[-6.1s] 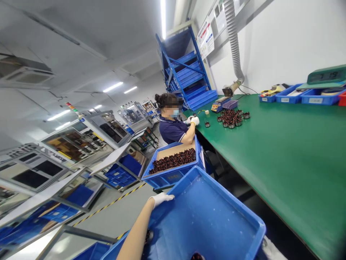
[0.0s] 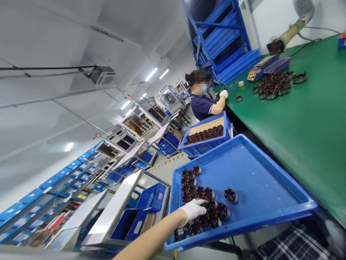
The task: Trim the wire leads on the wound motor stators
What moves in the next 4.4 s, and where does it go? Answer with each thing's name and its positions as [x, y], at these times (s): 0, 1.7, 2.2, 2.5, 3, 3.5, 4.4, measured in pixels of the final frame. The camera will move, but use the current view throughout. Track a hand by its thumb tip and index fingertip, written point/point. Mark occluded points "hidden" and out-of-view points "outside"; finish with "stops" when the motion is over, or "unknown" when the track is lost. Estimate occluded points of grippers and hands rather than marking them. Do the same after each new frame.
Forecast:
bunch of wound stators: [199, 213] [323, 169] outside stops
left hand: [208, 211]/[207, 202] [325, 188]/[345, 184] outside outside unknown

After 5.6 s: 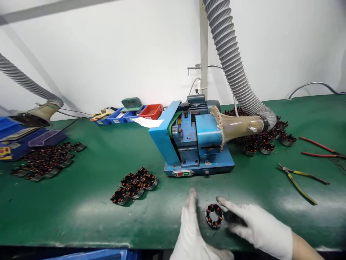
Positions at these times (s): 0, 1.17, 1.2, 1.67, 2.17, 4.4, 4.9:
copper-wound motor stator: [214, 216] [225, 214] [225, 214] [226, 213] [225, 215] hidden hidden
left hand: [216, 238]/[191, 193] [221, 216]/[228, 216] [221, 216]/[228, 216] [221, 213]/[226, 215] [220, 215]/[227, 212] unknown
right hand: [234, 222]/[219, 198] [245, 193]/[247, 203] [247, 194]/[248, 202] [237, 206]/[232, 208] [237, 210]/[231, 209] unknown

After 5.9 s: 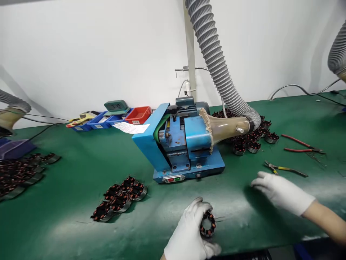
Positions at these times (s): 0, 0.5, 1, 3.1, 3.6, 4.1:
copper-wound motor stator: [207, 224] [218, 221] [219, 220] [202, 218] [203, 219] [255, 152]
yellow-handled cutting pliers: [281, 170] [281, 175] [237, 229] hidden [256, 195] [256, 195]
left hand: [212, 250]/[212, 210] [213, 222]/[219, 221] [213, 221]/[219, 220] [195, 231]/[186, 237] [190, 234]/[187, 240] [183, 226]/[183, 219]
right hand: [260, 185]/[252, 185] [273, 174]/[279, 172] [237, 246]/[227, 240] unknown

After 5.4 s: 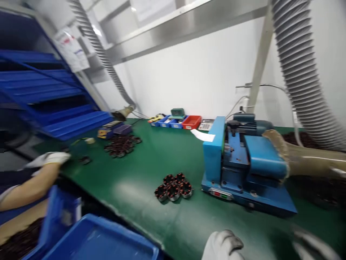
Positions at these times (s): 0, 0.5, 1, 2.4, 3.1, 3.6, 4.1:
copper-wound motor stator: hidden hidden [242, 232] [254, 259] [256, 259] outside outside

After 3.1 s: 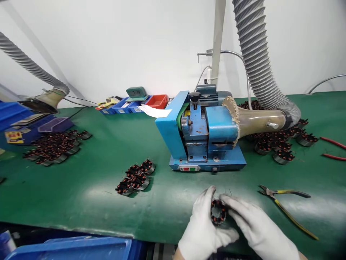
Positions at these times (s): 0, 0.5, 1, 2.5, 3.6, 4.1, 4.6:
copper-wound motor stator: [218, 212] [213, 216] [219, 214] [224, 217] [222, 236] stops
left hand: [222, 233]/[211, 190] [220, 226]/[213, 205] [216, 228]/[220, 192] [219, 217]/[225, 215] [225, 237]/[217, 209] unknown
right hand: [237, 211]/[224, 199] [257, 217]/[248, 214] [226, 222]/[211, 203] [234, 216]/[226, 215] [235, 216]/[230, 219] unknown

